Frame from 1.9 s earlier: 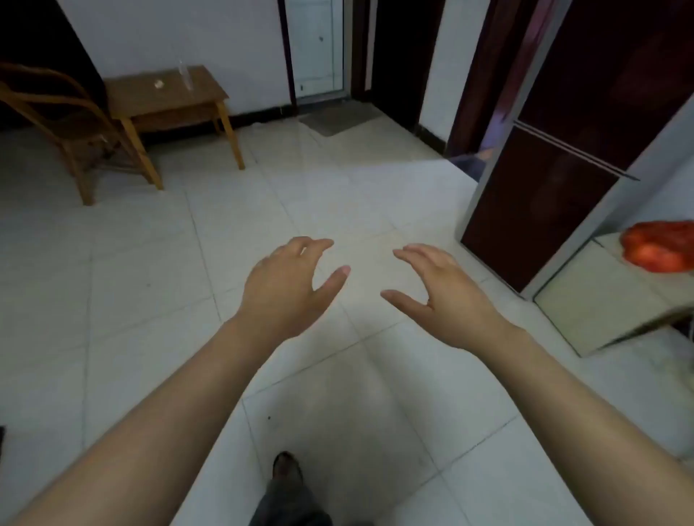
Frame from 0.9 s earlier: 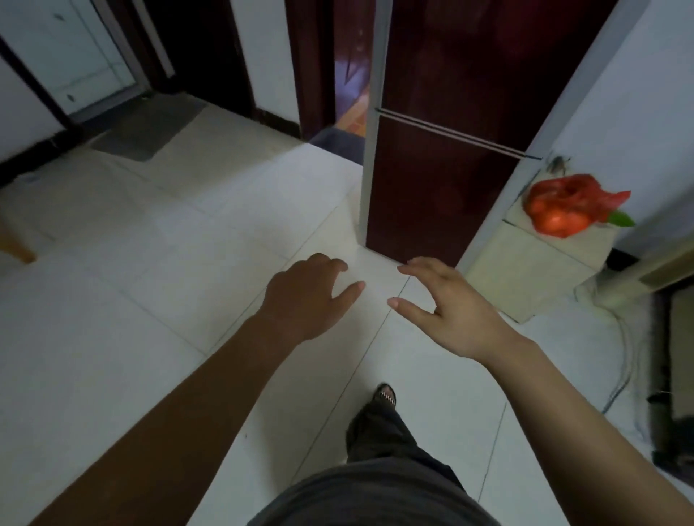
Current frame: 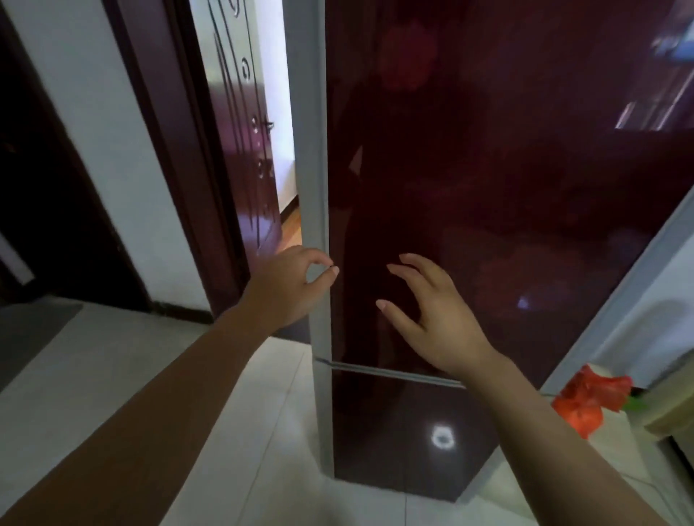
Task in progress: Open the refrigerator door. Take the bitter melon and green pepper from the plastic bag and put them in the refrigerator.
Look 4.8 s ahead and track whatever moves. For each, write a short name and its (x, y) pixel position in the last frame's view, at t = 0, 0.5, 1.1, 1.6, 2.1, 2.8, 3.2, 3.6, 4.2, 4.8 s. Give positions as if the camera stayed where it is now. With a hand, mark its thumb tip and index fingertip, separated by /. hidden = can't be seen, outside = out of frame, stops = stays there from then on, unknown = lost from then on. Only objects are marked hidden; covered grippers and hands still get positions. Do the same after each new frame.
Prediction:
dark red upper refrigerator door: (483, 174) (483, 174) (479, 146) (479, 167) (565, 243) outside outside (555, 435) stops
left hand: (336, 271)/(332, 270) (322, 206)/(303, 184) (330, 213)/(309, 193) (353, 317)/(292, 276) outside unknown
right hand: (381, 300)/(391, 261) (389, 231)/(419, 188) (393, 246)/(419, 194) (446, 325)/(475, 252) outside unknown

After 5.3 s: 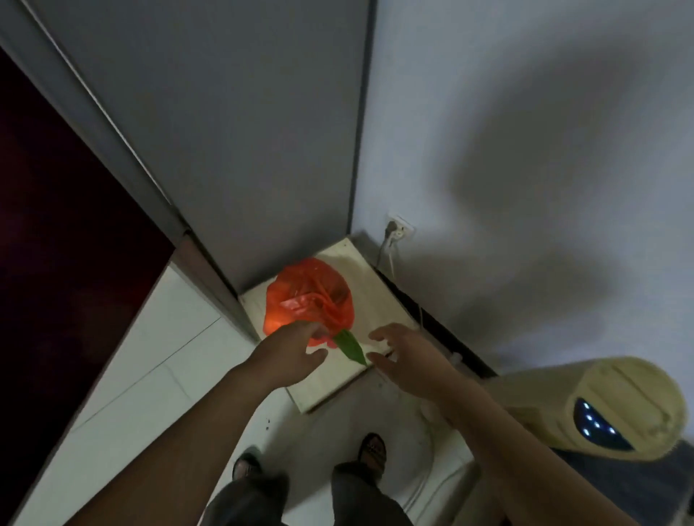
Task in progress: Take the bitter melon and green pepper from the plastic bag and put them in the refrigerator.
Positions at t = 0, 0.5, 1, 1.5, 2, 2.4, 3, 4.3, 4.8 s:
red plastic bag: (309, 298) (307, 291) (301, 295) (289, 296) (298, 294) (310, 290) (301, 286) (309, 287) (306, 289)
left hand: (326, 350)/(329, 333) (343, 327)/(342, 304) (283, 324)/(295, 317) (250, 315)/(262, 306) (301, 301)/(291, 274) (280, 280)/(282, 271) (306, 295)/(306, 289) (305, 283)/(300, 274) (307, 304)/(319, 283)
right hand: (366, 350)/(369, 332) (361, 310)/(359, 299) (319, 308)/(318, 292) (311, 292)/(307, 275) (326, 287)/(318, 271) (351, 270)/(341, 257) (330, 272)/(331, 269) (352, 283)/(349, 274) (343, 288)/(340, 279)

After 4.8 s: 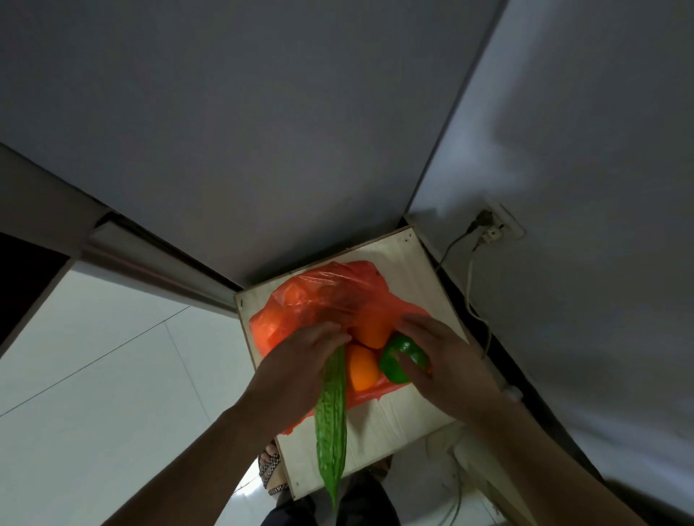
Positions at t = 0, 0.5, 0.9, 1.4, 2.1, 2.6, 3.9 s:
long green bitter melon: (332, 412) (332, 412) (332, 412) (332, 412) (342, 422) (422, 440) (361, 306)
left hand: (329, 362)/(355, 327) (340, 368)/(336, 322) (333, 366)/(336, 326) (299, 385)/(308, 354) (289, 410)/(308, 386) (394, 442)/(443, 406) (346, 365)/(334, 329)
right hand: (397, 355)/(394, 325) (389, 381)/(402, 323) (402, 382)/(420, 338) (361, 392)/(372, 357) (324, 435)/(344, 395) (443, 513)/(448, 455) (388, 375)/(419, 336)

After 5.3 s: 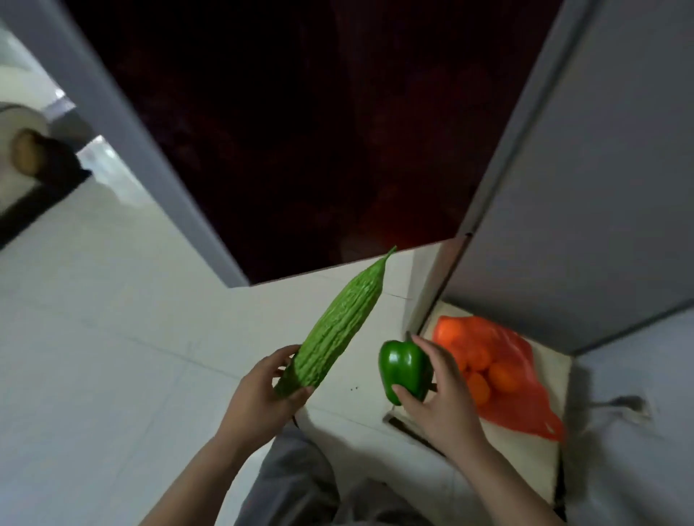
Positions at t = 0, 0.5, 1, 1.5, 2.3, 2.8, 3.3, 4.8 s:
long green bitter melon: (336, 328) (187, 322) (30, 275) (69, 183) (277, 30) (420, 32) outside outside
green bell pepper: (404, 371) (246, 357) (78, 304) (125, 203) (291, 68) (418, 62) (537, 11) outside
left hand: (313, 388)/(307, 348) (178, 384)/(165, 352) (3, 326)/(0, 297) (61, 199)/(62, 186) (269, 43)/(277, 29) (406, 42)/(428, 33) outside outside
right hand: (393, 388)/(409, 336) (235, 378)/(233, 326) (55, 318)/(60, 271) (108, 208)/(116, 173) (276, 67)/(293, 37) (402, 53)/(432, 27) (513, 13)/outside outside

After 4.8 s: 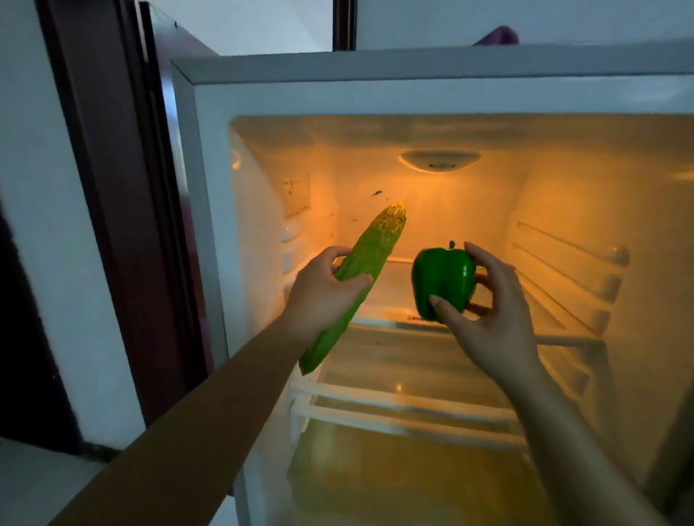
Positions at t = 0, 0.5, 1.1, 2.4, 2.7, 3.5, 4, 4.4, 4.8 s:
long green bitter melon: (354, 284) (354, 272) (347, 265) (343, 281) (344, 278) (343, 270) (341, 268) (343, 265) (323, 263)
green bell pepper: (444, 282) (431, 265) (414, 263) (378, 245) (380, 244) (378, 249) stops
left hand: (372, 271)/(357, 244) (368, 301)/(374, 272) (345, 277)/(354, 263) (358, 261)/(353, 247) (358, 262)/(354, 247) (350, 285)/(348, 254) (349, 282)/(347, 251) (359, 280)/(354, 248) (375, 303)/(381, 268)
right hand: (433, 303)/(466, 245) (425, 279)/(447, 238) (407, 272)/(417, 236) (375, 259)/(382, 222) (376, 259)/(389, 217) (375, 263)/(385, 223) (369, 263)/(381, 222) (380, 260)/(396, 217) (400, 310)/(416, 275)

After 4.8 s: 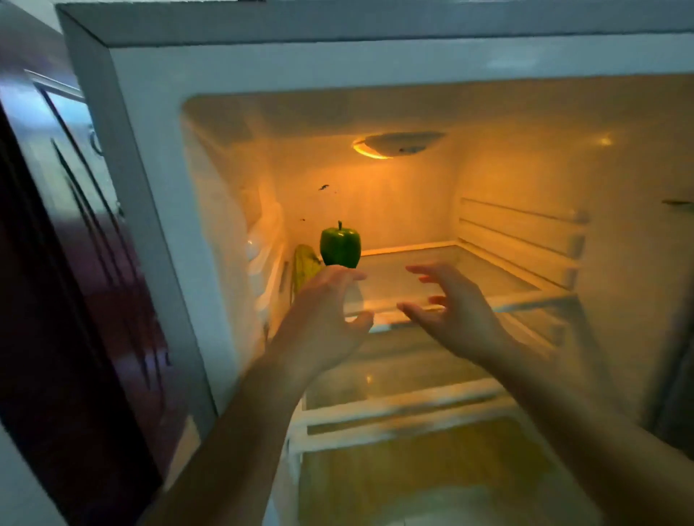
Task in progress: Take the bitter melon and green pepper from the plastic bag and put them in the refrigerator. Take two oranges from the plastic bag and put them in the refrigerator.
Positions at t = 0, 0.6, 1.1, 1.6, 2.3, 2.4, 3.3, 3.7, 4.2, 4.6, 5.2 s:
left hand: (376, 306)/(373, 266) outside unknown
right hand: (398, 307)/(405, 266) outside unknown

